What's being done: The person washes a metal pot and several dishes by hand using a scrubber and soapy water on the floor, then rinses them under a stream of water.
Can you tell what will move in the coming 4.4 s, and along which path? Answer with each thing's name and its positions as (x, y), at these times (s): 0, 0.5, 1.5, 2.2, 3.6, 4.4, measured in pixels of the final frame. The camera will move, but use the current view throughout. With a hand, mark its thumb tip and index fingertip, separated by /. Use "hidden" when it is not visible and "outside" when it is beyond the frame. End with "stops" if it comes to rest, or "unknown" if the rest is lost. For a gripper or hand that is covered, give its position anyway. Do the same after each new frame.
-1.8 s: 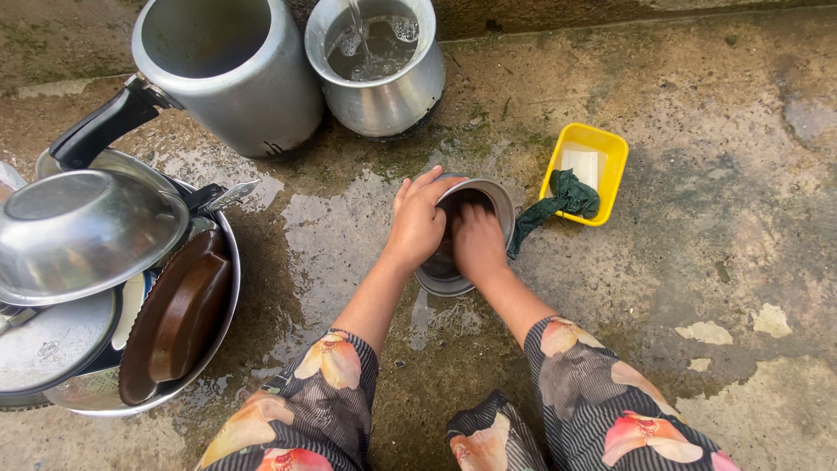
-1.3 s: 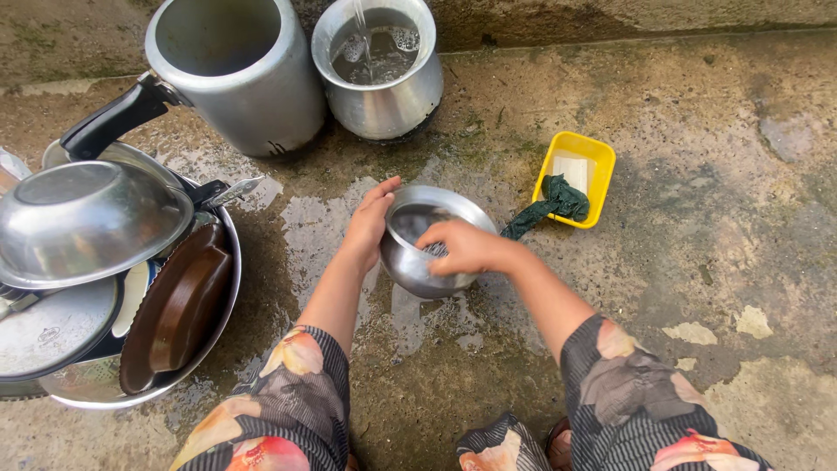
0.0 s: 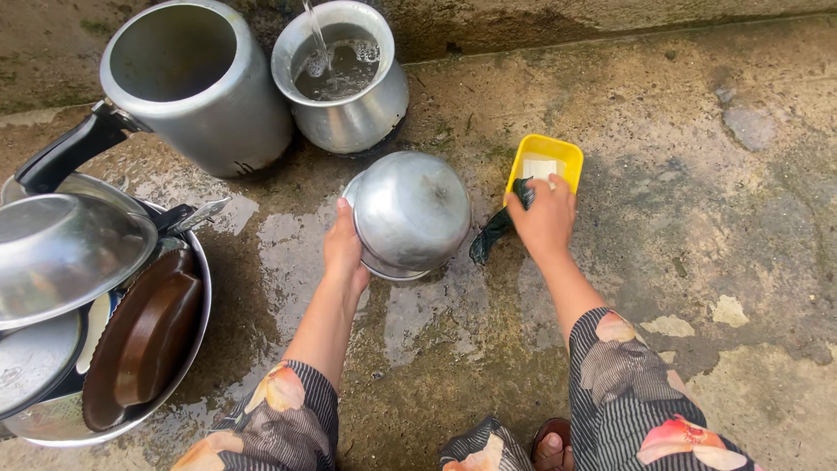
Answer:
small round metal pot: (407, 215) (392, 236) (409, 237) (403, 242) (392, 246) (398, 238)
left hand: (340, 201)/(368, 203) (338, 216)/(357, 227) (354, 209)/(358, 237) (345, 219)/(354, 245) (337, 223)/(346, 249) (408, 231)/(389, 179)
right hand: (517, 197)/(531, 186) (427, 225)/(434, 205) (539, 183)/(536, 167) (519, 216)/(525, 211) (427, 218)/(428, 206) (426, 234)/(425, 223)

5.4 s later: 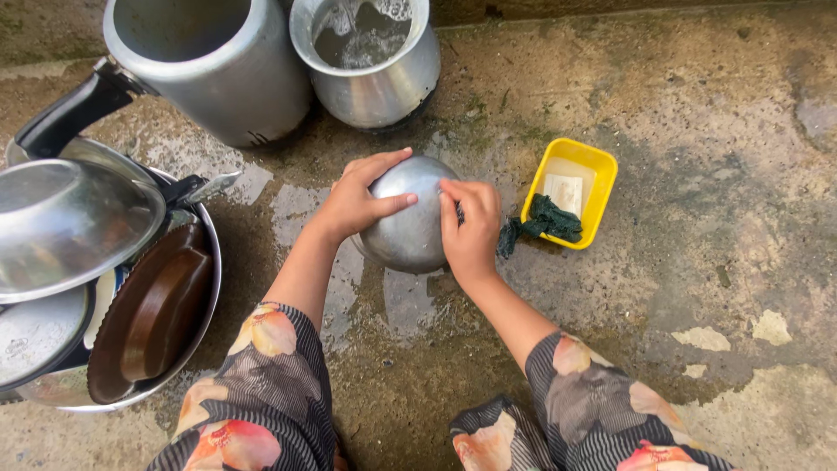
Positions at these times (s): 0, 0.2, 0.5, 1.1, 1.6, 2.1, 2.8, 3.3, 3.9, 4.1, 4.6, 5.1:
small round metal pot: (411, 215) (416, 211) (418, 211) (423, 213) (423, 218) (435, 221) (428, 195) (428, 187) (429, 187) (437, 195) (424, 205) (428, 224)
steel wool scrubber: (459, 212) hidden hidden hidden (460, 193) (556, 168) (558, 167) hidden hidden hidden hidden hidden
left hand: (410, 203)/(405, 154) (411, 194)/(406, 152) (412, 178)/(404, 151) (409, 173)/(402, 156) (400, 181)/(402, 166) (392, 186)/(397, 186) (395, 169)/(408, 178) (403, 177)/(417, 187) (404, 178)/(419, 194) (415, 184)/(428, 201) (400, 186)/(432, 201) (416, 210)/(417, 235)
right hand: (435, 203)/(433, 192) (415, 232)/(409, 223) (418, 224)/(416, 211) (416, 227)/(422, 202) (449, 207)/(459, 175) (570, 157)/(575, 138) (549, 171)/(560, 150) (404, 231)/(410, 185) (417, 225)/(422, 189) (428, 244)/(432, 213) (411, 253)/(417, 216) (446, 163)/(445, 153)

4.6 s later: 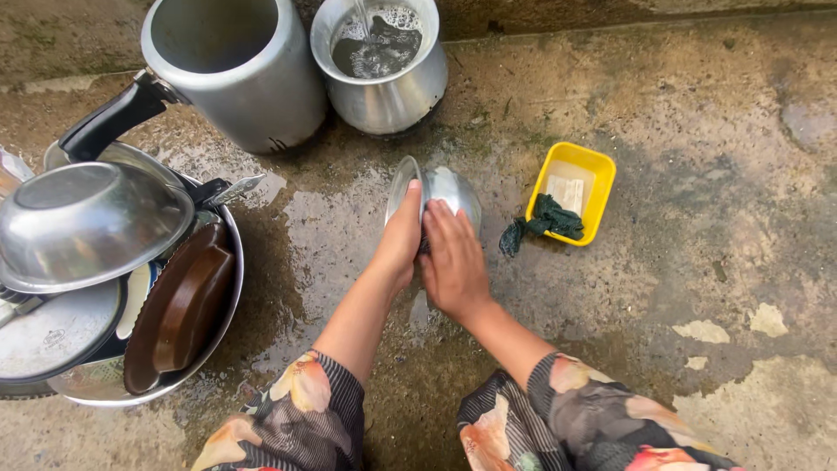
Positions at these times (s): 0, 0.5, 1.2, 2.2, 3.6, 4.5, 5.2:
small round metal pot: (435, 209) (439, 227) (436, 216) (439, 204) (445, 215) (448, 215) (425, 209)
steel wool scrubber: hidden hidden (469, 186) hidden hidden hidden (496, 182)
left hand: (413, 190)/(442, 206) (429, 213)/(428, 238) (412, 205)/(421, 235) (409, 205)/(430, 225) (432, 196)/(445, 207) (433, 204)/(431, 234) (370, 177)/(391, 192)
right hand: (425, 253)/(431, 217) (456, 169)/(455, 160) (475, 189)/(471, 171) (420, 238)/(421, 198) (431, 243)/(440, 208) (440, 250)/(439, 219) (509, 187)/(491, 153)

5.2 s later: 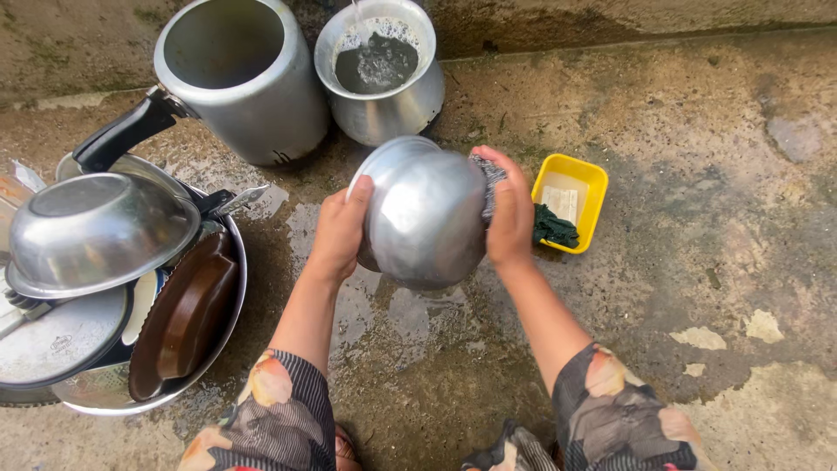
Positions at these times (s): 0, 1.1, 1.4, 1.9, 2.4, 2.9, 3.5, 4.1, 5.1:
small round metal pot: (421, 213) (414, 203) (412, 197) (422, 206) (413, 213) (438, 209) (441, 210) (429, 212) (436, 256)
steel wool scrubber: (488, 184) (472, 191) (458, 206) (475, 195) hidden hidden hidden (489, 214) (502, 164)
left hand: (368, 183)/(388, 198) (365, 180)/(390, 183) (375, 183)/(399, 191) (360, 197)/(389, 190) (393, 185)/(429, 196) (382, 181)/(424, 207) (406, 189)/(430, 229) (372, 212)/(393, 209) (466, 219)/(438, 229)
right hand: (500, 189)/(482, 158) (475, 188)/(470, 153) (454, 213)/(458, 171) (473, 213)/(472, 178) (415, 237)/(413, 200) (412, 260)/(411, 221) (430, 216)/(431, 184) (472, 217)/(482, 187) (502, 173)/(495, 152)

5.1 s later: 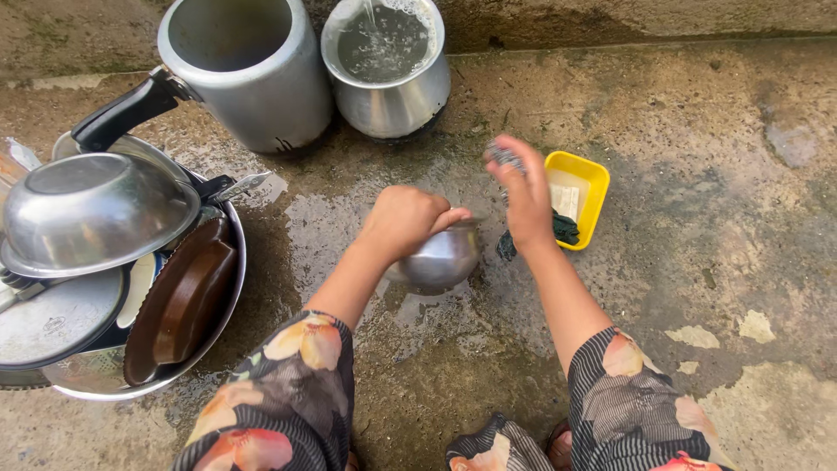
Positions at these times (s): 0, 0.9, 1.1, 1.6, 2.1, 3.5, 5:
small round metal pot: (435, 249) (439, 227) (439, 228) (447, 233) stops
left hand: (467, 213)/(438, 222) (422, 195)/(429, 176) (425, 190)/(432, 176) (443, 195)/(446, 184) (443, 194)/(445, 186) (451, 194)/(451, 185) (424, 206)/(450, 182)
right hand: (503, 169)/(497, 147) (407, 248)/(397, 232) (404, 255)/(396, 254) (405, 257)/(405, 259) (476, 280)/(465, 262) (484, 244)/(475, 229) (398, 276)/(397, 259)

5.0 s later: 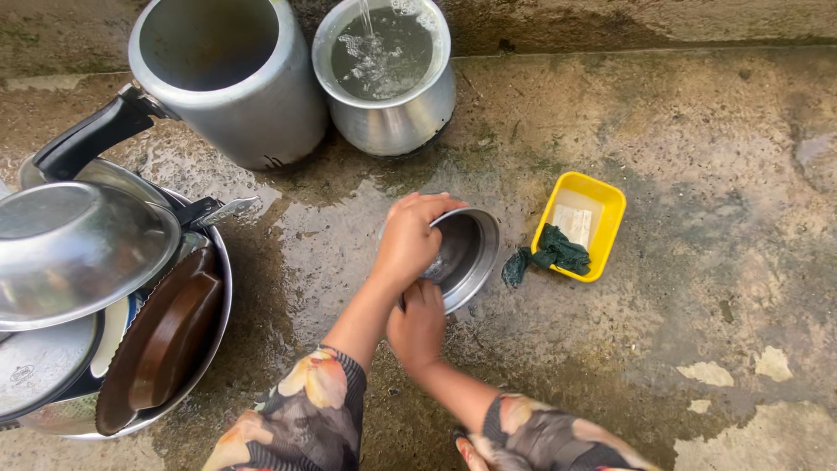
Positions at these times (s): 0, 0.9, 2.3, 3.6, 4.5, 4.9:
left hand: (427, 226)/(456, 201) (429, 235)/(465, 212) (444, 217)/(460, 199) (443, 205)/(450, 192) (462, 213)/(470, 202) (452, 209)/(459, 197)
right hand: (399, 296)/(398, 278) (403, 305)/(402, 283) (442, 245)/(442, 232) (436, 244)/(443, 235) (439, 220)/(442, 220) (417, 271)/(406, 264)

